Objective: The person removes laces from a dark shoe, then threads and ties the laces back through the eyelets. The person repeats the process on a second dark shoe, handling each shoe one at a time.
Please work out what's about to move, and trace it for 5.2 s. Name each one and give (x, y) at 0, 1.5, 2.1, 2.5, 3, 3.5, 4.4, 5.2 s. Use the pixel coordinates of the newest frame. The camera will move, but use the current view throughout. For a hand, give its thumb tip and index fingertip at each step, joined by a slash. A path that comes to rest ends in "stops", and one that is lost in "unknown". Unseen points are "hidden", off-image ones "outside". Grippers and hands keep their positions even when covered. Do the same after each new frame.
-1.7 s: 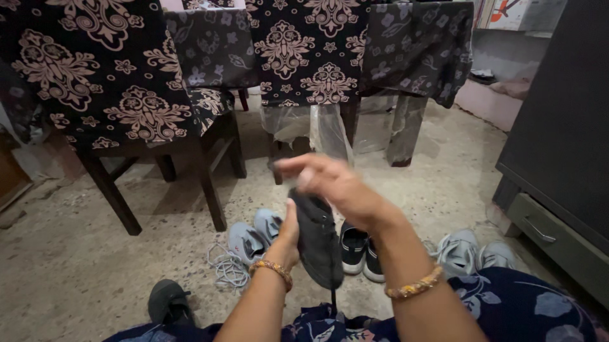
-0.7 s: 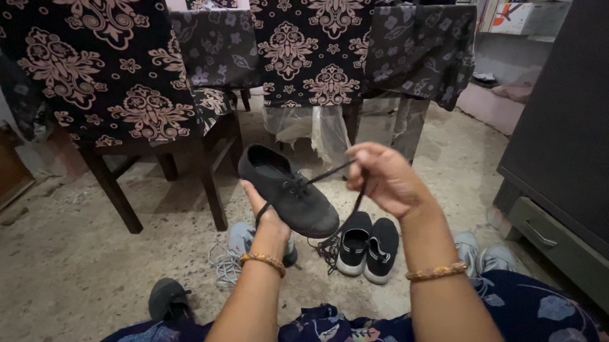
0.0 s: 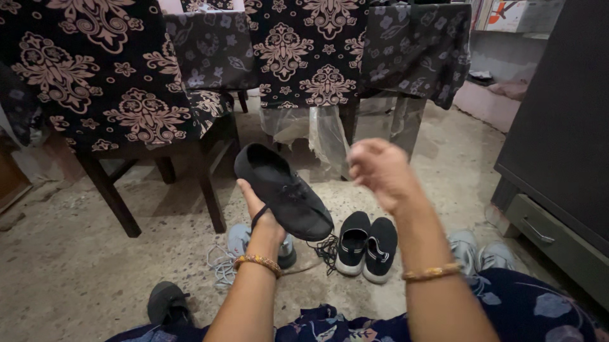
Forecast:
dark canvas lace-up shoe: (284, 194) (273, 200) (281, 198) (293, 196) (296, 195) (289, 183) (290, 176) (290, 176)
black shoelace: (306, 201) (340, 178) (319, 222) (324, 211) (314, 207) (313, 204) (312, 201) (309, 202)
left hand: (238, 181)/(275, 168) (229, 187)/(260, 184) (248, 178)/(274, 184) (263, 173)/(280, 185) (275, 177)/(284, 195) (270, 178)/(277, 175) (278, 181)/(279, 170) (281, 183)/(279, 168)
right hand: (352, 155)/(354, 154) (447, 141)/(439, 141) (351, 151)/(348, 150) (319, 175)/(319, 171) (316, 185)/(316, 181) (318, 183)/(319, 182) (319, 176)/(322, 173) (319, 172)/(328, 179)

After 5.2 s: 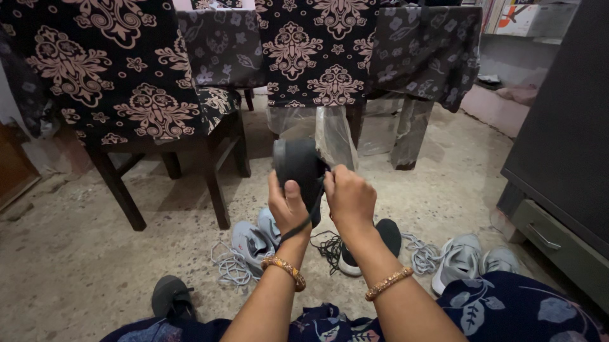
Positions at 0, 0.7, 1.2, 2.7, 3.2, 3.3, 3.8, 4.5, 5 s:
dark canvas lace-up shoe: (299, 175) (302, 173) (315, 176) (298, 193) (290, 203) (295, 206) (312, 243) (305, 227) (305, 254)
black shoelace: (316, 201) (317, 203) (323, 206) (325, 177) (329, 178) (325, 195) (315, 230) (299, 220) (308, 263)
left hand: (291, 181)/(288, 166) (297, 189)/(283, 164) (314, 196)/(292, 167) (259, 173)/(288, 166) (246, 180)/(281, 172) (251, 184)/(287, 178) (302, 212)/(306, 217) (302, 228)/(298, 228) (307, 269)/(302, 262)
right hand: (328, 172)/(336, 179) (325, 171)/(334, 180) (334, 177)/(337, 175) (372, 152)/(368, 163) (435, 141)/(441, 133) (377, 151)/(383, 137) (327, 202)/(328, 211) (302, 214)/(310, 215) (308, 250)/(306, 258)

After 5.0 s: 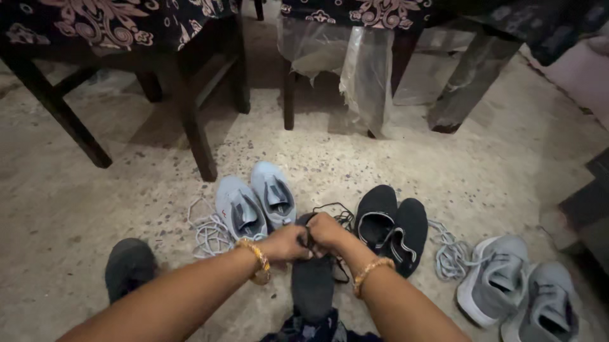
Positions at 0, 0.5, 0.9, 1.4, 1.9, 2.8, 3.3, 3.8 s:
dark canvas lace-up shoe: (312, 271) (304, 253) stops
black shoelace: (312, 247) (310, 245) (307, 253) (315, 249) (312, 250) (312, 254) (313, 256) (316, 264)
left hand: (310, 257)/(304, 247) (300, 235)/(294, 235) (291, 236)/(286, 236) (308, 260)/(307, 248) (306, 253)/(308, 248) (314, 259)/(310, 255) (304, 257)/(306, 258) (313, 259)/(312, 262)
right hand: (312, 229)/(309, 239) (321, 242)/(327, 252) (321, 265)/(328, 264) (325, 242)/(321, 243) (318, 249)/(313, 247) (315, 252)/(313, 254) (315, 257)/(311, 247) (323, 265)/(328, 259)

